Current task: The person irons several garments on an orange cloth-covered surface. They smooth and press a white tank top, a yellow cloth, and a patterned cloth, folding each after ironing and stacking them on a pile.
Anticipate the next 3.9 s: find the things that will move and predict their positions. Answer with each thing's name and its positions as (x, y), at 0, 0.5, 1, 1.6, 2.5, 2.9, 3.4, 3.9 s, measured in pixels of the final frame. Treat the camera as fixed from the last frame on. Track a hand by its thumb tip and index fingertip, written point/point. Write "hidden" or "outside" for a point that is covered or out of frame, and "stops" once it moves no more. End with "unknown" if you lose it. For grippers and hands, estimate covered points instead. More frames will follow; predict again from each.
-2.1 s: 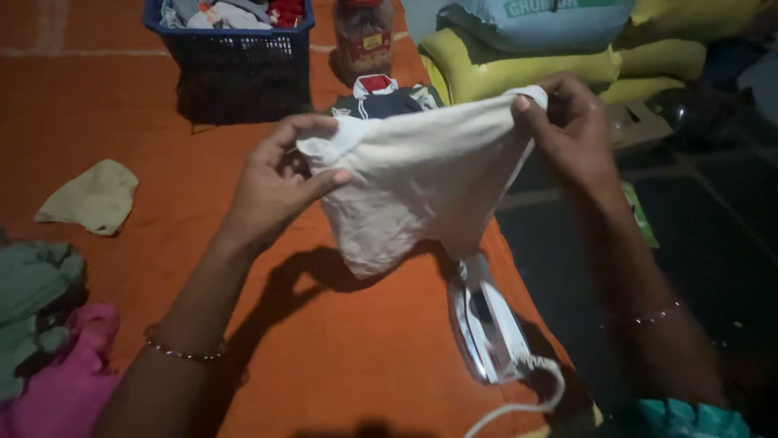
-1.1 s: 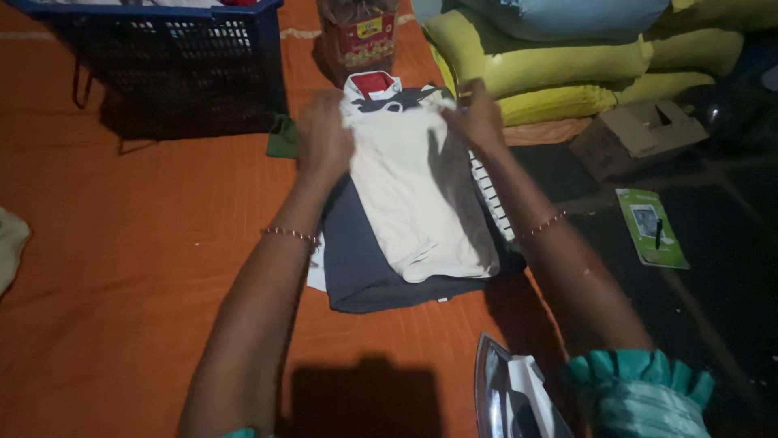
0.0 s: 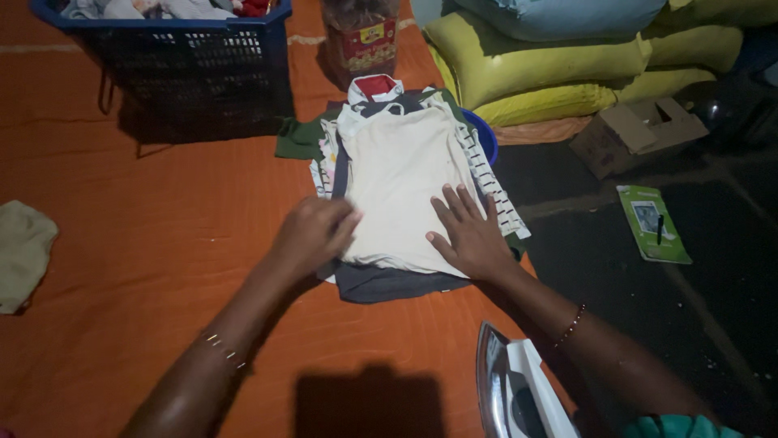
small pale yellow garment: (19, 253) (19, 253) (19, 253) (19, 253) (341, 301) (385, 312) (368, 347) (359, 358)
left hand: (358, 217)/(354, 221) (411, 282)/(395, 222) (405, 289)/(376, 226) (84, 235)/(3, 235) (300, 326)/(300, 325) (333, 329)/(336, 314) (358, 371)/(361, 349) (323, 353)/(332, 334)
right hand: (430, 236)/(438, 199) (429, 239)/(437, 201) (426, 244)/(436, 201) (266, 291)/(284, 236) (315, 360)/(333, 304) (399, 336)/(408, 316) (349, 383)/(395, 322) (436, 358)/(420, 335)

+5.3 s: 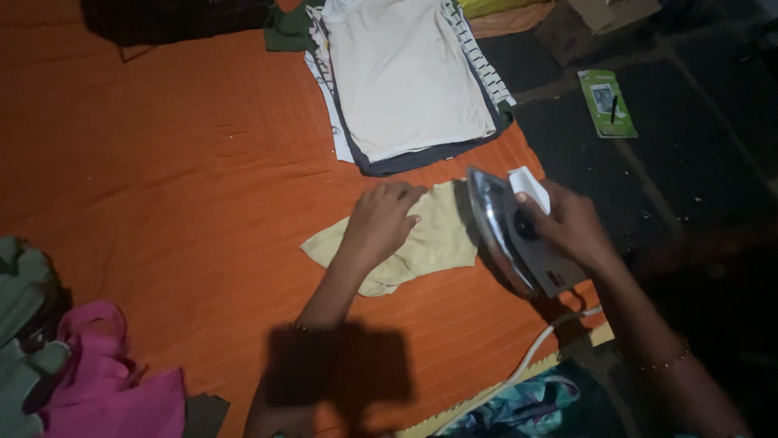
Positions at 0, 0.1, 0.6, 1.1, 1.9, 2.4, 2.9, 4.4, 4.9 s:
small pale yellow garment: (411, 241) (406, 236) (406, 236) (406, 236) (406, 236) (406, 236) (406, 236) (398, 233) (374, 240)
white and steel electric iron: (517, 234) (505, 241) (481, 244) (480, 242) (465, 247) (509, 262) (470, 238) (496, 221) (458, 234)
left hand: (418, 217)/(419, 191) (415, 217)/(419, 191) (404, 213)/(398, 191) (406, 272)/(406, 190) (402, 278)/(402, 190) (403, 276)/(404, 188) (401, 277)/(401, 189) (366, 227)/(352, 206) (343, 224)/(335, 215)
right hand: (521, 198)/(528, 204) (510, 207)/(515, 206) (467, 213)/(482, 213) (465, 212)/(475, 200) (446, 224)/(452, 214) (493, 230)/(506, 226) (454, 204)/(473, 198) (485, 184)/(503, 195) (456, 220)/(461, 202)

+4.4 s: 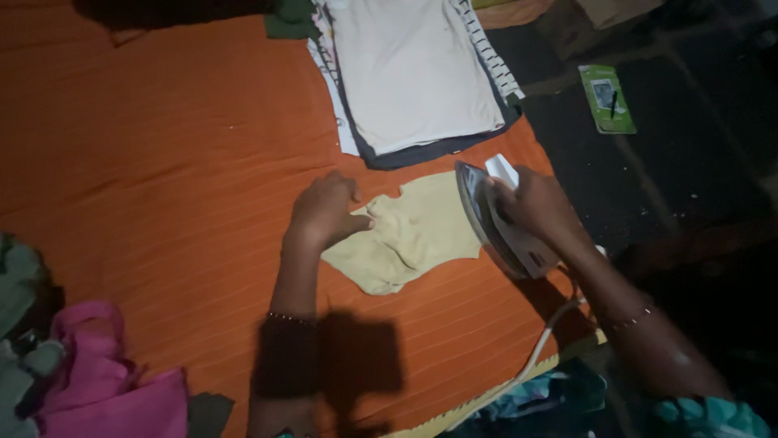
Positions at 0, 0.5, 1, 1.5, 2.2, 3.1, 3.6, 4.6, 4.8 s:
small pale yellow garment: (405, 231) (377, 240) (354, 240) stops
white and steel electric iron: (503, 219) (462, 234) (433, 226) (413, 231) (409, 242) (415, 256) (362, 254) (414, 263) (399, 259)
left hand: (370, 225)/(355, 202) (346, 221)/(338, 212) (324, 229)/(317, 218) (322, 234)/(308, 223) (303, 240)/(294, 228) (299, 240)/(292, 228) stops
right hand: (494, 181)/(510, 193) (465, 219)/(469, 200) (419, 209)/(434, 186) (394, 225)/(406, 199) (396, 239)/(408, 215) (407, 256)/(418, 229) (343, 248)/(361, 220) (397, 247)/(417, 221) (380, 238)/(402, 222)

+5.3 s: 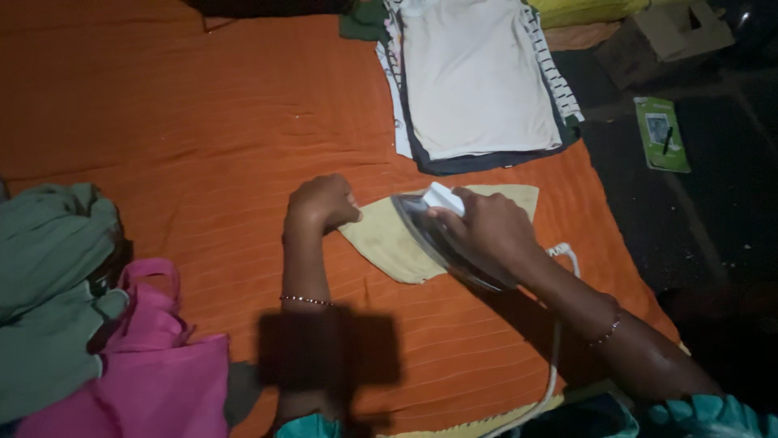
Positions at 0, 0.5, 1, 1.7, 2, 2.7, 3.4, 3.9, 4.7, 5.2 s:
small pale yellow garment: (413, 231) (413, 231) (447, 227) (435, 210) (428, 175) (446, 223) (449, 205) (452, 216) (440, 220) (440, 220)
white and steel electric iron: (453, 240) (541, 238) (577, 247) (594, 248) (594, 248) (594, 248) (594, 248) (594, 248) (595, 237) (531, 246)
left hand: (354, 218)/(348, 211) (356, 218)/(348, 210) (377, 202)/(370, 199) (380, 135)/(383, 116) (309, 112)/(346, 120) (390, 197)/(382, 191) (427, 223)/(428, 217) (418, 240)/(420, 239) (493, 265)/(497, 207) (448, 253)/(430, 201)
right hand: (432, 211)/(454, 189) (536, 200)/(554, 207) (555, 204)/(600, 172) (420, 191)/(409, 200) (479, 139)/(450, 132) (528, 199)/(506, 201) (471, 246)/(477, 228) (492, 260)/(482, 254) (596, 204)/(610, 213) (498, 221)/(520, 217)

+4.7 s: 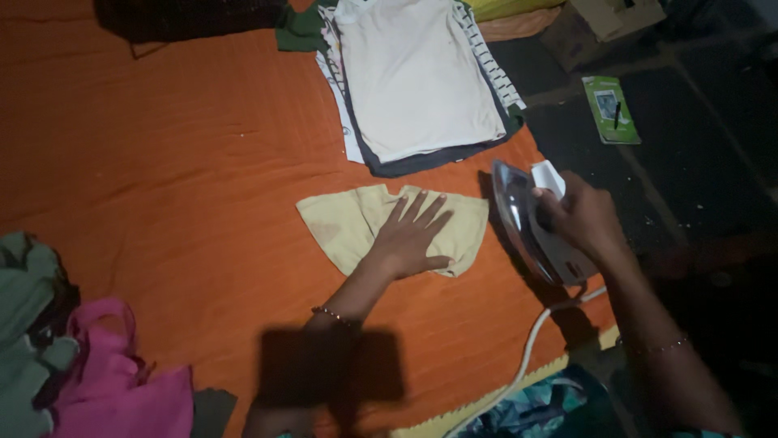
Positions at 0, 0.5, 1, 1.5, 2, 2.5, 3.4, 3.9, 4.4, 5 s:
white and steel electric iron: (539, 225) (475, 245) (464, 233) (459, 249) (459, 232) (485, 250) (482, 249) (483, 249) (405, 252) (378, 242)
left hand: (450, 264)/(447, 207) (402, 259)/(377, 210) (403, 262)/(376, 210) (403, 262)/(375, 210) (402, 260)/(370, 206) (376, 231)/(340, 193) (369, 246)/(360, 206) (377, 258)/(344, 194) (375, 269)/(324, 192) (372, 270)/(318, 188)
right hand: (538, 192)/(554, 199) (443, 222)/(467, 214) (438, 202)/(464, 205) (437, 231)/(456, 219) (435, 190)/(464, 194) (465, 214)/(492, 217) (463, 208)/(490, 216) (466, 207)/(490, 215) (389, 218)/(406, 199) (362, 204)/(393, 198)

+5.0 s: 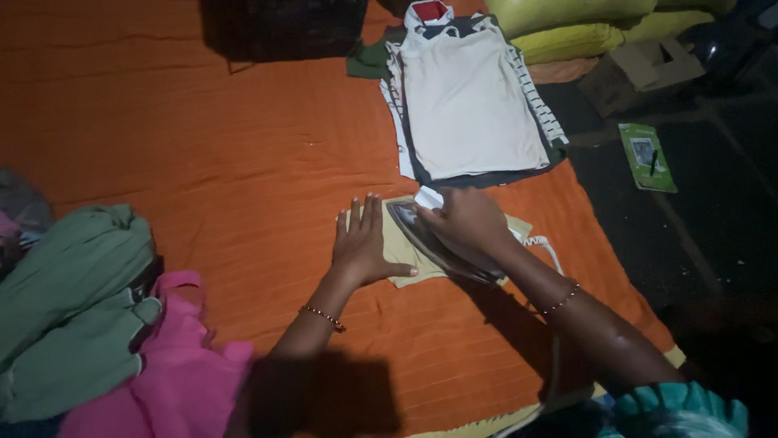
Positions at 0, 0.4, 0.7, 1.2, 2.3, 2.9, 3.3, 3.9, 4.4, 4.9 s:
small pale yellow garment: (406, 243) (406, 243) (406, 243) (406, 243) (406, 243) (445, 233) (434, 239) (417, 238) (456, 239) (461, 254)
white and steel electric iron: (446, 238) (437, 246) (454, 239) (513, 262) (562, 248) stops
left hand: (415, 278)/(372, 198) (411, 281)/(372, 196) (412, 282)/(372, 198) (414, 281)/(388, 201) (432, 256)/(418, 213) (368, 213)/(348, 210) (348, 195)/(334, 187) (312, 190)/(300, 180) (440, 237)/(437, 201) (416, 236)/(400, 224)
right hand: (417, 213)/(443, 211) (406, 233)/(426, 222) (430, 210)/(455, 206) (493, 230)/(518, 229) (546, 211)/(576, 210) (400, 284)/(412, 269) (384, 280)/(391, 276) (357, 282)/(356, 273) (443, 288)/(445, 273) (467, 280)/(482, 264)

